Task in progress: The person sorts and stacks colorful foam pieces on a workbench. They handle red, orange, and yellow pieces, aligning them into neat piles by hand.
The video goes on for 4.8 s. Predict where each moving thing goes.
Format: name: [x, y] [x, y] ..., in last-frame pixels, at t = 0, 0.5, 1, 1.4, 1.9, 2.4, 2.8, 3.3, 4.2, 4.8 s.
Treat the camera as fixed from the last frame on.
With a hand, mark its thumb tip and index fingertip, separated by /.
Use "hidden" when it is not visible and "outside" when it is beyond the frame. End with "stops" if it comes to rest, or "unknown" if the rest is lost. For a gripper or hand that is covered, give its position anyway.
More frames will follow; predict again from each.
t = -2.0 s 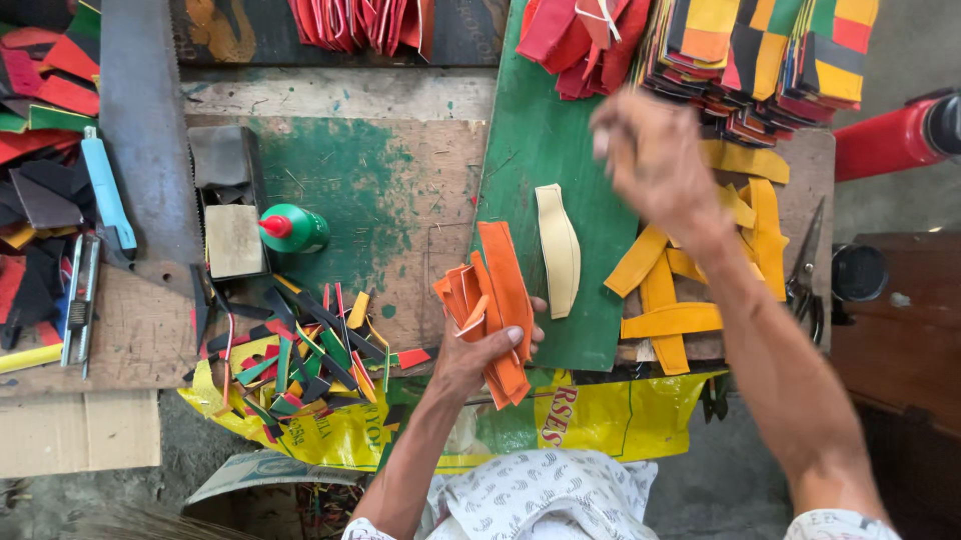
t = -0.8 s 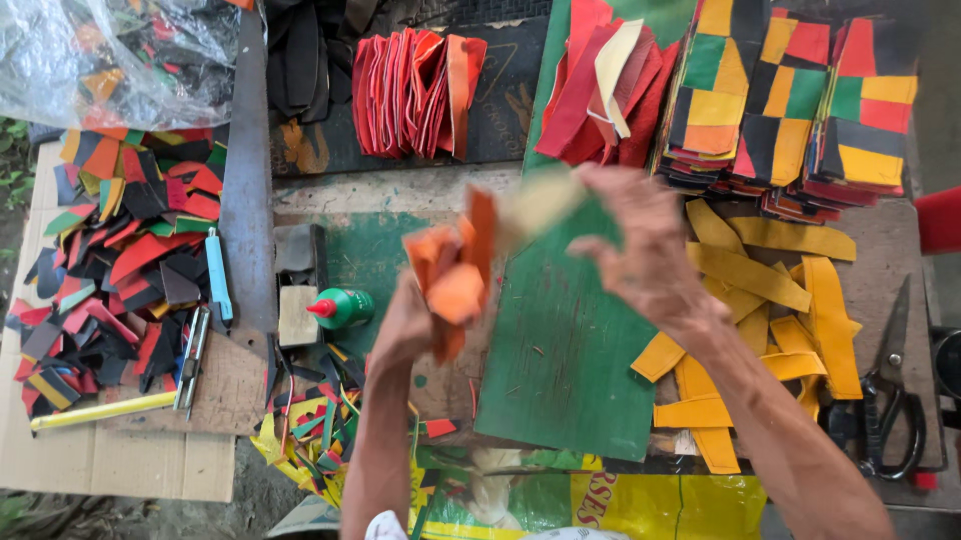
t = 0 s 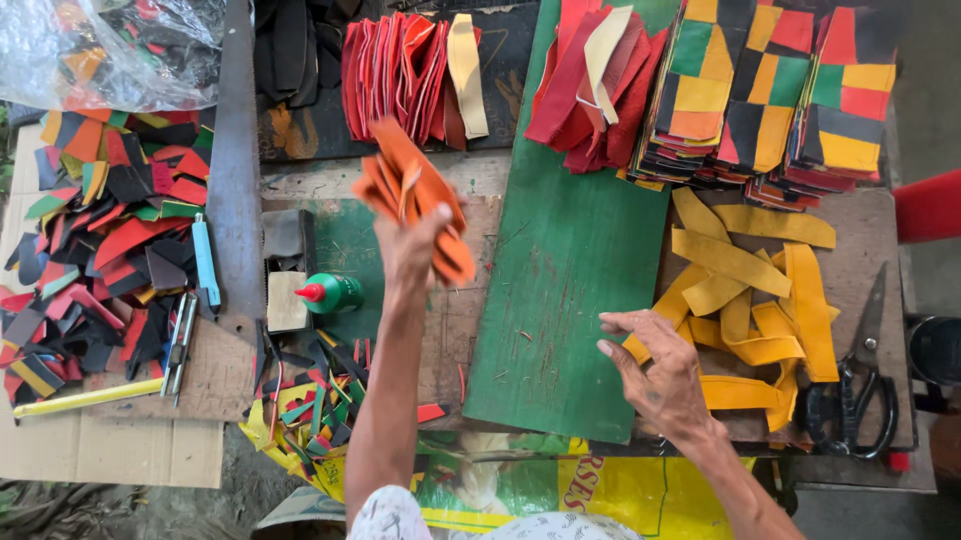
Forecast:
bunch of orange foam strips: [416, 201] [504, 374] [517, 405] [527, 420] [543, 414] [547, 403] [555, 403] [571, 413] [539, 396] [506, 367]
left hand: [449, 215]/[440, 186] [535, 387]/[528, 353] [533, 417]/[538, 386] [543, 426]/[541, 400] [541, 413]/[548, 382] [543, 409]/[549, 383] [565, 413]/[564, 375] [568, 430]/[572, 381] [540, 433]/[548, 395] [519, 385]/[523, 360]
right hand: [602, 350]/[605, 322] [565, 381]/[556, 355] [586, 433]/[585, 406] [564, 418]/[563, 405] [582, 436]/[585, 410] [596, 438]/[590, 408] [577, 436]/[569, 383] [592, 433]/[584, 395] [558, 405]/[549, 392] [549, 417]/[560, 390]

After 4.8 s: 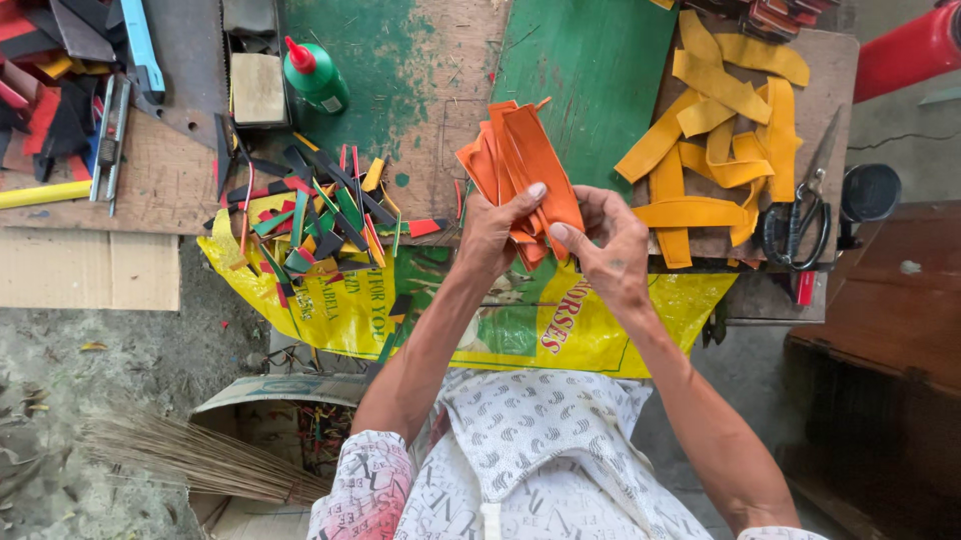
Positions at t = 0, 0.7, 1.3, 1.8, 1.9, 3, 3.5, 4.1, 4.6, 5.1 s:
bunch of orange foam strips: [521, 177] [483, 150] [496, 155] [489, 154] [487, 152] [516, 187] [537, 214] [524, 204] [518, 190] [545, 206]
orange foam strip: hidden [590, 105] [600, 61] [585, 68] stops
orange foam strip: hidden hidden [522, 162] [568, 129] [618, 75] [599, 80] stops
orange foam strip: hidden hidden hidden hidden hidden [540, 185] [578, 186] [628, 119] [602, 76] [602, 61]
left hand: [536, 192]/[536, 175] [508, 148]/[513, 142] [509, 163]/[510, 143] [509, 158]/[515, 142] [499, 156]/[513, 136] [532, 186]/[547, 174] [566, 237]/[574, 205] [552, 213]/[558, 195] [539, 210]/[551, 187] [554, 236]/[568, 211]
right hand: [563, 225]/[574, 202] [593, 152]/[617, 126] [592, 126]/[599, 85] [575, 161]/[580, 130] [609, 113]/[624, 77] [616, 156]/[616, 131] [596, 143]/[598, 155] [650, 81]/[649, 104] [614, 51]/[636, 53] [561, 192]/[565, 189]

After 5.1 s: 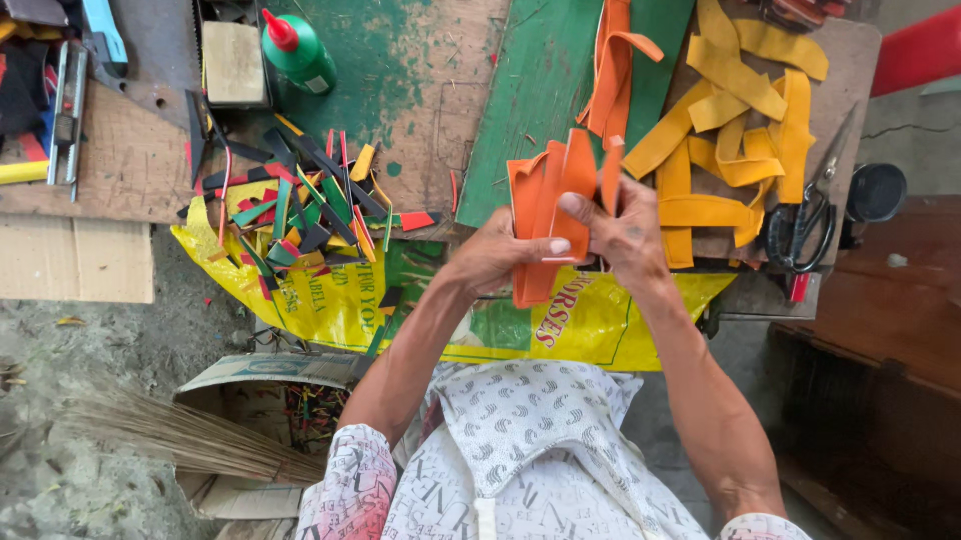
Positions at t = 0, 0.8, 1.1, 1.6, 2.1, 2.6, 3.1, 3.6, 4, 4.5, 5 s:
bunch of orange foam strips: [551, 210] [580, 224] [592, 235] [572, 246] [550, 238] [569, 221] [648, 193] [628, 157] [573, 173] [556, 176] [535, 147]
orange foam strip: hidden [525, 237] [520, 232] [520, 232] [518, 209] [546, 211] [594, 94] [614, 39] [589, 37] stops
left hand: [560, 244]/[575, 215] [552, 231]/[569, 216] [491, 180]/[567, 185] [476, 173]/[567, 179] [536, 186]/[545, 153] [503, 166]/[504, 142] [439, 115]/[434, 95] [479, 146]/[484, 132] [527, 195]/[532, 168] [534, 201]/[536, 178] [537, 193]/[524, 149]
right hand: [570, 197]/[573, 191] [632, 189]/[635, 179] [658, 224]/[658, 211] [618, 254]/[612, 238] [562, 282]/[560, 272] [621, 249]/[621, 238] [648, 173]/[653, 157] [638, 135]/[639, 125] [593, 166]/[604, 138] [566, 181]/[586, 167] [643, 167]/[638, 111]

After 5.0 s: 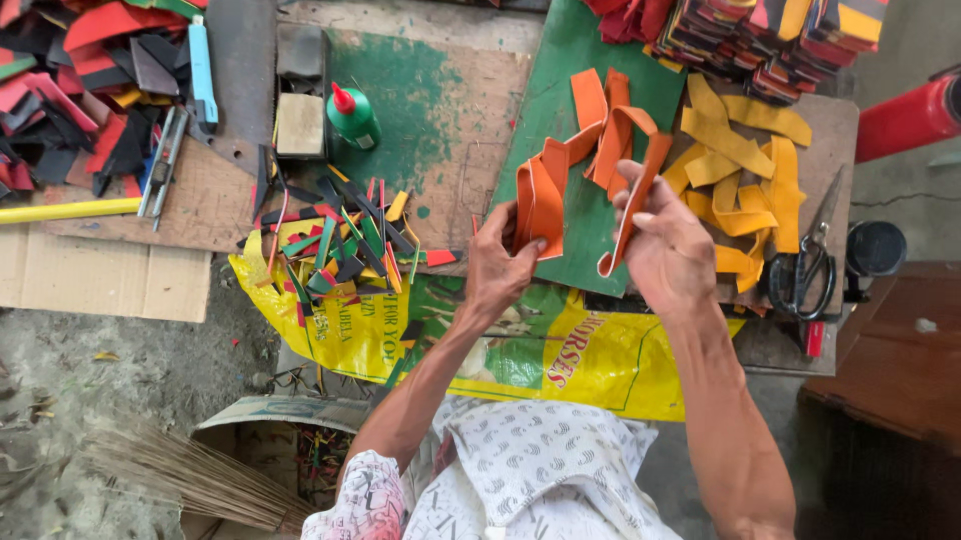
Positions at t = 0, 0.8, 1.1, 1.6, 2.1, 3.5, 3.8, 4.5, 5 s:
bunch of orange foam strips: [541, 202] [559, 199] [548, 183] [571, 236] outside outside stops
left hand: [544, 243]/[531, 205] [558, 232]/[557, 210] [539, 215]/[541, 192] [538, 239]/[549, 217] outside outside outside outside outside
right hand: [635, 217]/[627, 172] [569, 216]/[590, 208] [546, 239]/[571, 190] [582, 229]/[573, 197] [626, 177]/[661, 126] [621, 208]/[645, 159] [616, 211]/[640, 162] [607, 214]/[630, 164] [606, 216]/[628, 165]

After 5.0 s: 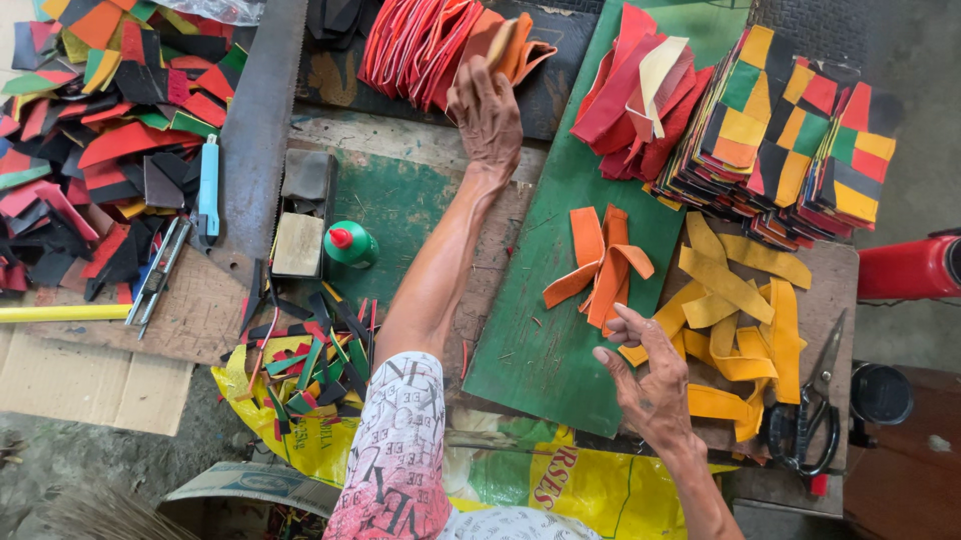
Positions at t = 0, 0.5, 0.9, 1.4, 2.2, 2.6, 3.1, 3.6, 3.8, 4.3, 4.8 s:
cream foam strip: [500, 45] [509, 42] hidden hidden [458, 89] stops
bunch of orange foam strips: [526, 50] [526, 50] [526, 50] [526, 50] [526, 50] [526, 50] [526, 50] [503, 63] [494, 54] [487, 28] [472, 17]
orange foam strip: [608, 268] [608, 268] [608, 268] [608, 268] [608, 268] [608, 268] [597, 254] [588, 257] stops
orange foam strip: [625, 258] [625, 258] [625, 258] [625, 258] [625, 258] [632, 225] [632, 231] stops
orange foam strip: [581, 258] [581, 258] [581, 258] [581, 258] [586, 240] [595, 199] [513, 62] hidden hidden hidden hidden
stack of red foam strips: [416, 50] [416, 50] [419, 45] [408, 64] [427, 57] [427, 57] [427, 57] [427, 57] [427, 57] [411, 38] [396, 36]
left hand: [498, 91]/[493, 71] [497, 91]/[495, 54] [491, 78]/[467, 41] [496, 81]/[485, 42] [569, 263]/[585, 231] [572, 258]/[580, 214] [578, 225]/[586, 221] [537, 95]/[534, 81] [517, 65]/[516, 48] [482, 57]/[489, 10] [472, 38]/outside
right hand: [597, 352]/[619, 306] [597, 353]/[618, 307] [599, 349]/[621, 303] [630, 339]/[646, 310] [615, 280]/[618, 240] [613, 274]/[624, 234] [605, 276]/[618, 238] [600, 281]/[615, 242] [600, 280]/[615, 242] [599, 276]/[615, 238] [601, 271]/[617, 234]

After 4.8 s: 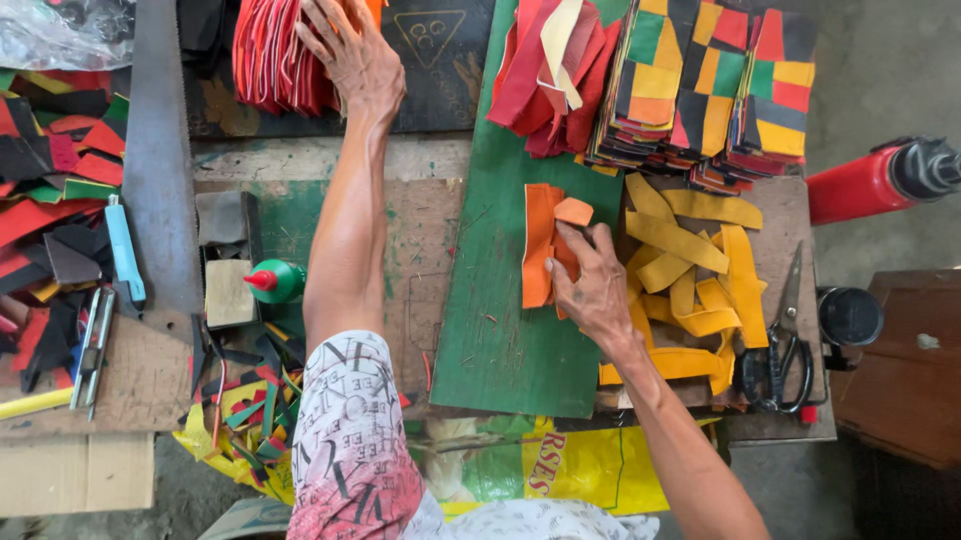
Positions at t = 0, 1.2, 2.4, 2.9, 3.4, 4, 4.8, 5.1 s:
bunch of orange foam strips: [365, 12] [383, 54] [383, 54] [383, 54] [383, 54] [383, 54] [383, 54] hidden
orange foam strip: [538, 245] [560, 251] [609, 71] [632, 121] [632, 121] [632, 121] hidden hidden
orange foam strip: hidden [573, 277] hidden [632, 120] [632, 120] [632, 120] hidden hidden
yellow foam strip: [643, 307] [643, 307] [643, 307] [643, 307] [643, 307] [576, 313] [506, 320] [478, 339]
yellow foam strip: [677, 243] [677, 243] [677, 243] [677, 243] [677, 243] [668, 265] [570, 326] [567, 325]
yellow foam strip: [671, 363] [671, 363] [671, 363] [671, 363] [671, 363] [671, 363] [671, 363] [652, 357]
left hand: [373, 34]/outside [559, 244]/[535, 221] [604, 48]/[587, 30] [575, 207]/[588, 226] [619, 468]/[613, 459] [643, 304]/[651, 279] [495, 332]/[489, 306] [479, 343]/[483, 331]
right hand: [552, 262]/[561, 221] [578, 268]/[582, 236] [630, 342]/[642, 292] [789, 358]/[794, 339] [717, 301]/[731, 272] [703, 294]/[698, 266] [595, 302]/[591, 278] [673, 357]/[672, 337]

